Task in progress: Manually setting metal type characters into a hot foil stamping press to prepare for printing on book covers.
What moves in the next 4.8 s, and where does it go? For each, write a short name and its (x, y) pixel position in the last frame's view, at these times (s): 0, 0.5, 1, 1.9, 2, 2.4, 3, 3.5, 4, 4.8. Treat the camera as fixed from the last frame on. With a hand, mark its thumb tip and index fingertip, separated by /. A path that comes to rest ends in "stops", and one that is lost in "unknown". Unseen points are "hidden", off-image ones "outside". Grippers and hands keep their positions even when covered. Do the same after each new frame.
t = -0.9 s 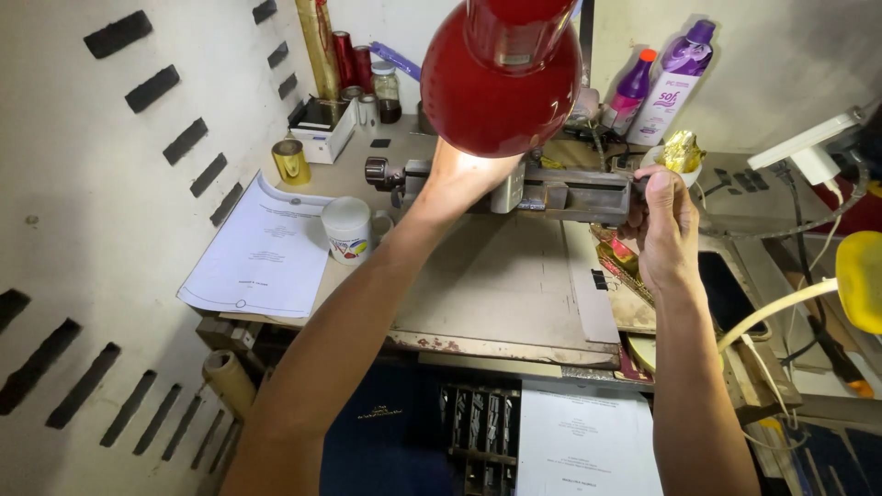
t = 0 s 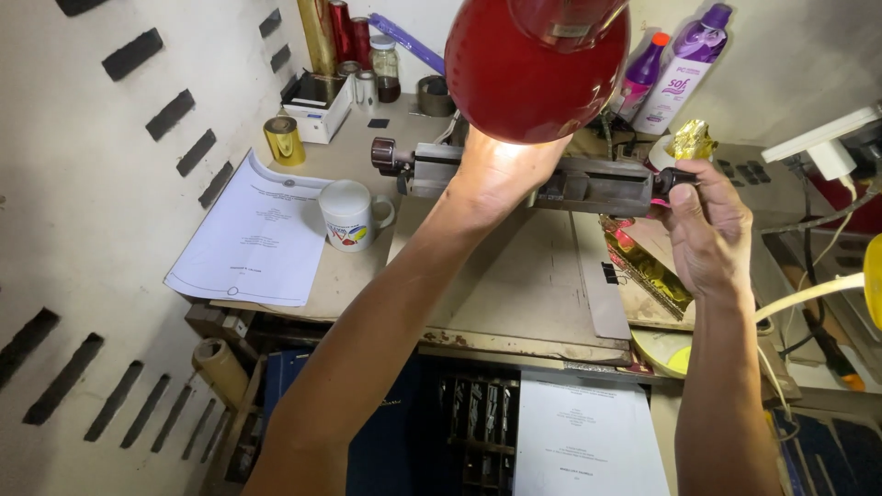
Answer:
grey metal block tool with loop handle: hidden hidden (537, 194) hidden hidden hidden hidden (507, 208) (331, 300) (372, 270)
left hand: (560, 115)/(561, 107) (562, 114)/(559, 114) (568, 99)/(562, 110) (579, 110)/(568, 134) (577, 111)/(568, 138) (575, 115)/(568, 135) (577, 81)/(561, 89) (522, 127)/(514, 104) (356, 250)/(337, 260) (369, 298)/(380, 285)
right hand: (684, 188)/(672, 165) (688, 181)/(671, 167) (692, 176)/(671, 168) (684, 188)/(669, 165) (687, 180)/(665, 170) (688, 164)/(665, 177) (702, 168)/(665, 174) (693, 169)/(665, 174) (694, 173)/(664, 175) (698, 175)/(670, 186)

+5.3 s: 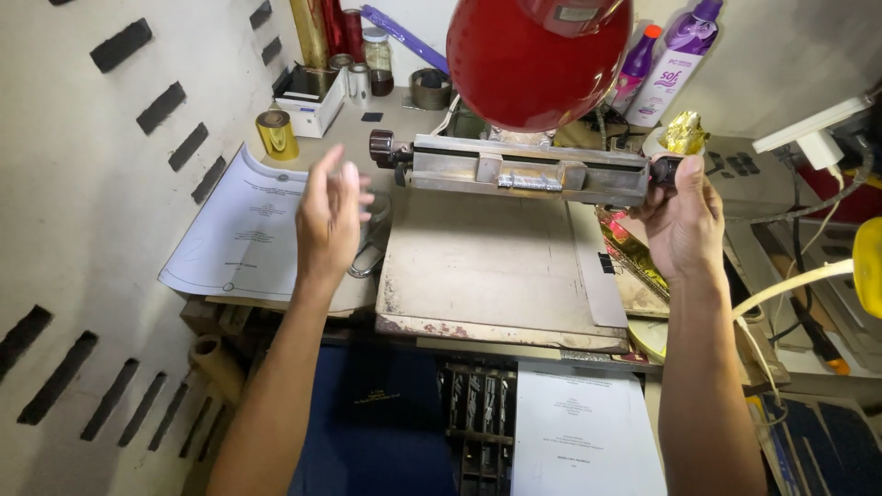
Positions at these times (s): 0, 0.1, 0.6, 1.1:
metal type holder of the stamping press: (526, 171) (526, 171) (525, 172) (520, 190)
left hand: (352, 175)/(346, 151) (357, 133)/(363, 124) (373, 107)/(392, 145) (373, 128)/(398, 161)
right hand: (701, 161)/(656, 164) (696, 162)/(642, 165) (603, 187)/(595, 190) (654, 169)/(632, 162)

